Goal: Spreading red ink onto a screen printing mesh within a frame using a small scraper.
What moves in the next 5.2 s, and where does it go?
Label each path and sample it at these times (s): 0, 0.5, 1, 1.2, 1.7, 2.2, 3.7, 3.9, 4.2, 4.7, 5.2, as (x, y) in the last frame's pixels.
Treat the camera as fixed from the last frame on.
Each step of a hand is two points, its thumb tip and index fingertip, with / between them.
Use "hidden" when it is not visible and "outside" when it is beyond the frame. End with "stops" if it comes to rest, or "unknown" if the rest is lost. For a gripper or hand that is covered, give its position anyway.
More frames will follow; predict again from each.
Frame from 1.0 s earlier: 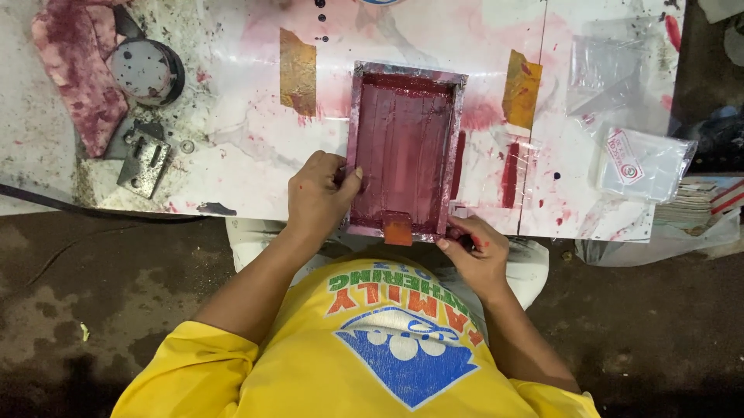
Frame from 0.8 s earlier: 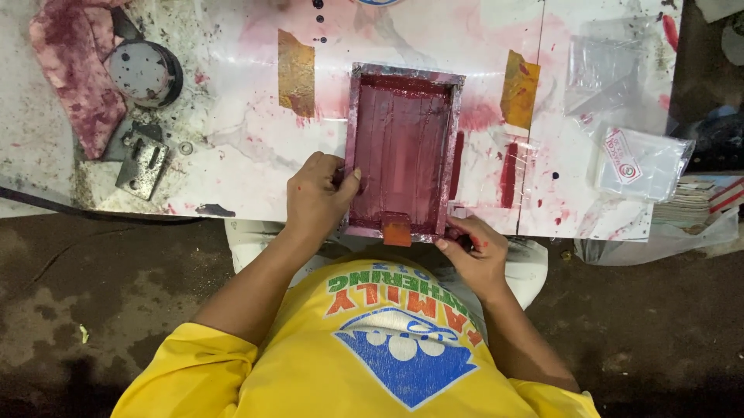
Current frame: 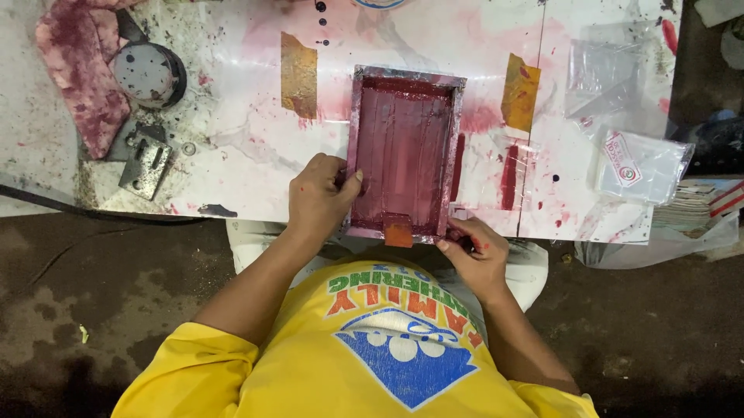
left hand: (360, 174)/(345, 173) (361, 173)/(345, 171) (361, 173)/(345, 172) (361, 173)/(346, 172) (361, 173)/(345, 171) (362, 173)/(344, 170) (364, 173)/(346, 170) (363, 173)/(344, 158) stops

